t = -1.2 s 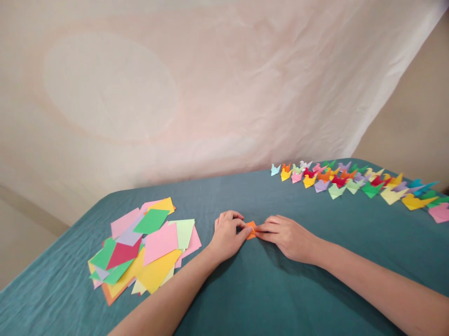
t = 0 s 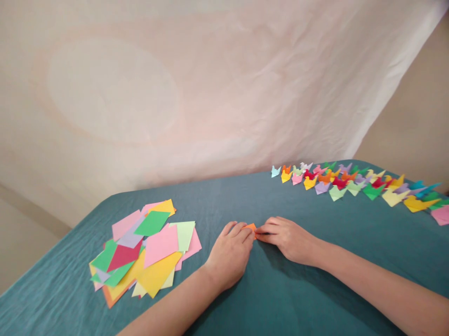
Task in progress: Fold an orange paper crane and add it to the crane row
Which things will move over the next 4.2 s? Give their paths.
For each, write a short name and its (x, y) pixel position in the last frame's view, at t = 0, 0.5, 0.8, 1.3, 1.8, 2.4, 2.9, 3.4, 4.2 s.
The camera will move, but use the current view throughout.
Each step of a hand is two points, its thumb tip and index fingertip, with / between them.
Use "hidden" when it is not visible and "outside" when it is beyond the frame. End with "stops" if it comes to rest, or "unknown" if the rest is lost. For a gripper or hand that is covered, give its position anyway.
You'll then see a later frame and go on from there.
left hand: (252, 246)/(258, 237) (255, 249)/(256, 239) (254, 249)/(255, 237) (255, 251)/(252, 235) (256, 249)/(253, 241) (245, 236)/(250, 232) (248, 231)/(251, 225) (245, 230)/(249, 223) (243, 233)/(247, 221)

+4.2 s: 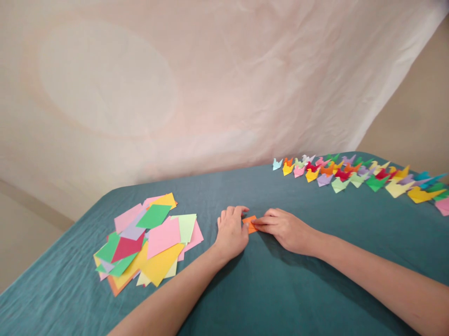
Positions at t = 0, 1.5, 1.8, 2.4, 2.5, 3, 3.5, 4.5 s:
left hand: (244, 225)/(248, 212) (259, 246)/(253, 225) (257, 244)/(251, 226) (252, 234)/(251, 221) (258, 241)/(256, 223) (255, 237)/(251, 222) (249, 228)/(248, 215) (252, 229)/(249, 215)
right hand: (267, 231)/(252, 229) (267, 233)/(258, 233) (267, 233)/(259, 233) (265, 233)/(259, 235) (265, 233)/(258, 235) (265, 231)/(258, 235) (270, 227)/(257, 230) (262, 228)/(262, 229)

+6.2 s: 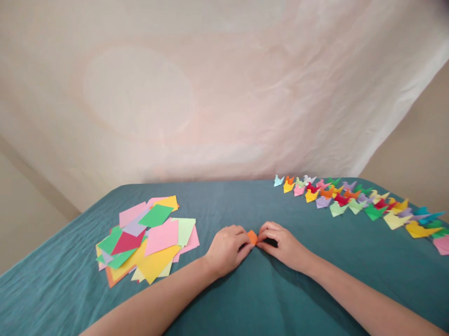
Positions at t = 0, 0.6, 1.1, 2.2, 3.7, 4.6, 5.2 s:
left hand: (253, 247)/(251, 248) (249, 239)/(250, 241) (262, 266)/(257, 247) (268, 273)/(257, 244) (266, 269)/(258, 242) stops
right hand: (260, 243)/(260, 246) (259, 239)/(259, 244) (259, 239)/(260, 243) (270, 240)/(256, 241) (266, 244)/(256, 243) stops

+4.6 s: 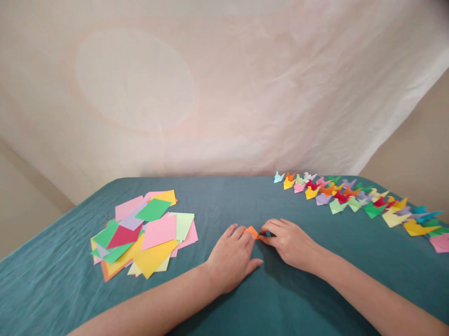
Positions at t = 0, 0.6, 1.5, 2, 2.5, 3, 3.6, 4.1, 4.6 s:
left hand: (263, 263)/(256, 239) (262, 262)/(256, 238) (256, 255)/(248, 241) (250, 247)/(244, 243) (246, 238)/(249, 236) (245, 234)/(251, 234) (251, 241)/(257, 235) (252, 240)/(252, 237) (248, 236)/(251, 238)
right hand: (266, 242)/(261, 244) (265, 241)/(254, 240) (262, 240)/(256, 243) (267, 238)/(255, 241) (262, 241)/(249, 226) (265, 236)/(255, 226) (265, 236)/(259, 236) (261, 236)/(258, 238) (261, 236)/(263, 241)

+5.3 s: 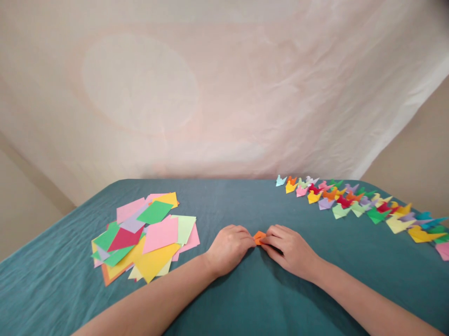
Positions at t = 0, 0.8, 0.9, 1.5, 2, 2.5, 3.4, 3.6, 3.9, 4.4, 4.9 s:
left hand: (253, 245)/(258, 248) (249, 241)/(259, 240) (251, 244)/(262, 242) (255, 252)/(261, 244) (256, 252)/(259, 247) (253, 243)/(260, 236) (254, 240)/(259, 236) (252, 240)/(259, 238) (247, 243)/(259, 241) stops
right hand: (265, 246)/(261, 247) (263, 236)/(269, 245) (263, 236)/(268, 244) (265, 237)/(268, 242) (272, 241)/(258, 240) (266, 244)/(258, 243) (263, 238)/(259, 242) stops

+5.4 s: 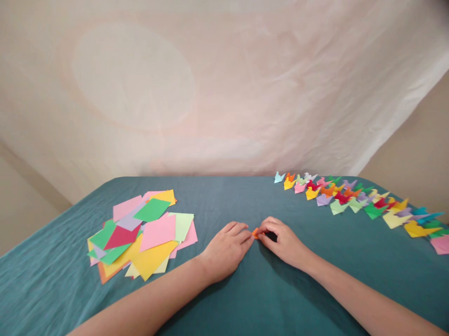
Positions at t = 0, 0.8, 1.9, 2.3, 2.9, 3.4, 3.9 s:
right hand: (263, 235)/(259, 238) (265, 242)/(256, 240) (266, 241)/(263, 243) (270, 242)/(266, 245) (266, 241)/(256, 240) stops

